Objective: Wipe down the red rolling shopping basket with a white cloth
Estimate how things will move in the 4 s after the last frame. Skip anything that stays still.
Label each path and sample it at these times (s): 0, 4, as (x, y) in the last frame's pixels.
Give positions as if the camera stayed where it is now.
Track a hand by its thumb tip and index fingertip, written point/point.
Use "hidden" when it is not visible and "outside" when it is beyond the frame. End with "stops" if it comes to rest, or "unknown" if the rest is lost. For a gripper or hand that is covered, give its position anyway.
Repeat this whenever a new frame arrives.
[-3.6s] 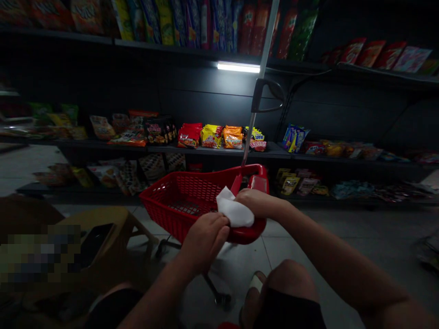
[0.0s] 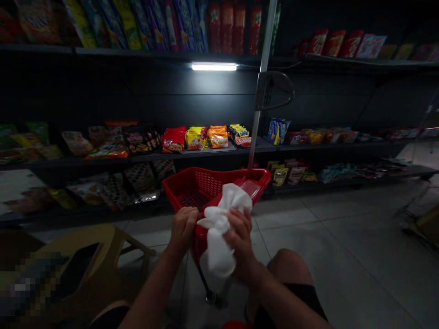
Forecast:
white cloth: (223, 226) (192, 221)
left hand: (194, 212)/(198, 227) (192, 235)/(194, 220)
right hand: (222, 239)/(222, 225) (200, 249)/(196, 230)

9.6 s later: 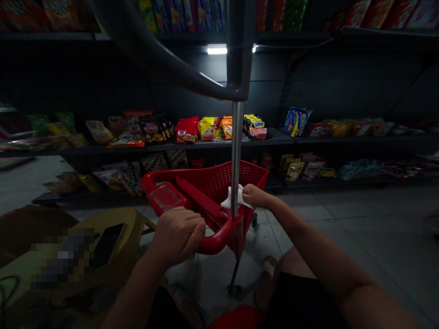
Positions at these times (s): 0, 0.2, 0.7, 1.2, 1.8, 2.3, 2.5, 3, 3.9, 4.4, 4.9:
red rolling shopping basket: (209, 196) (215, 188) (217, 182) (226, 190) (227, 187) (230, 192) (231, 195) (231, 193) (235, 180) (223, 183) (222, 196)
white cloth: (235, 197) (203, 205) (201, 201) (235, 206) (239, 204) (263, 189) (246, 207) (227, 246) (237, 196) (229, 200) (248, 200)
left hand: (202, 223)/(198, 237) (202, 222)/(198, 235) (199, 216)/(196, 230) (205, 209)/(205, 222) (205, 212)/(202, 225) unknown
right hand: (238, 196)/(244, 200) (215, 208)/(219, 209) (207, 204)/(213, 205) (238, 225)/(234, 211) (239, 222)/(234, 209) (264, 199)/(260, 194) (246, 217)/(241, 209) (234, 245)/(228, 246) (224, 224)/(218, 210) (219, 214)/(214, 204) (237, 210)/(234, 201)

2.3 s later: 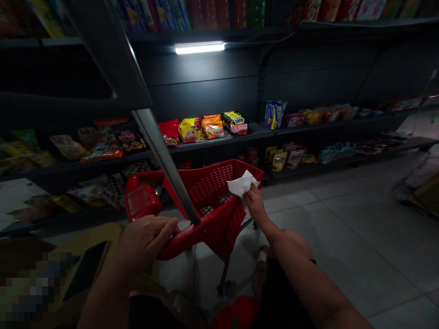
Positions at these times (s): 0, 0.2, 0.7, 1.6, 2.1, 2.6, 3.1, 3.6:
red rolling shopping basket: (203, 194) (204, 196) (205, 194) (197, 182) (194, 185) (192, 199) stops
white cloth: (241, 185) (223, 205) (211, 245) (213, 196) (208, 201) (229, 197) (231, 200) (208, 250)
right hand: (243, 194)/(240, 190) (223, 215)/(218, 208) (218, 244)/(212, 246) (201, 225)/(194, 213) (200, 216)/(194, 207) (219, 208)/(216, 201) (226, 206)/(223, 204) (210, 232)/(206, 222)

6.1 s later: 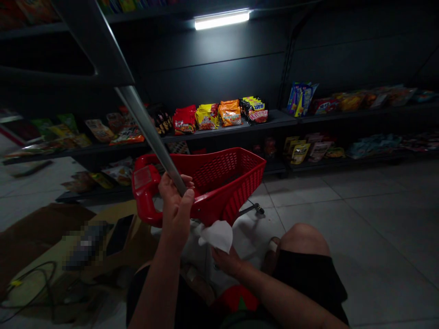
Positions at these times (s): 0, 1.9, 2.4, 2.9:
white cloth: (217, 236) hidden hidden (235, 202)
left hand: (191, 190)/(177, 170) (222, 191)/(220, 191) (221, 192)/(218, 192) (225, 192)/(223, 193)

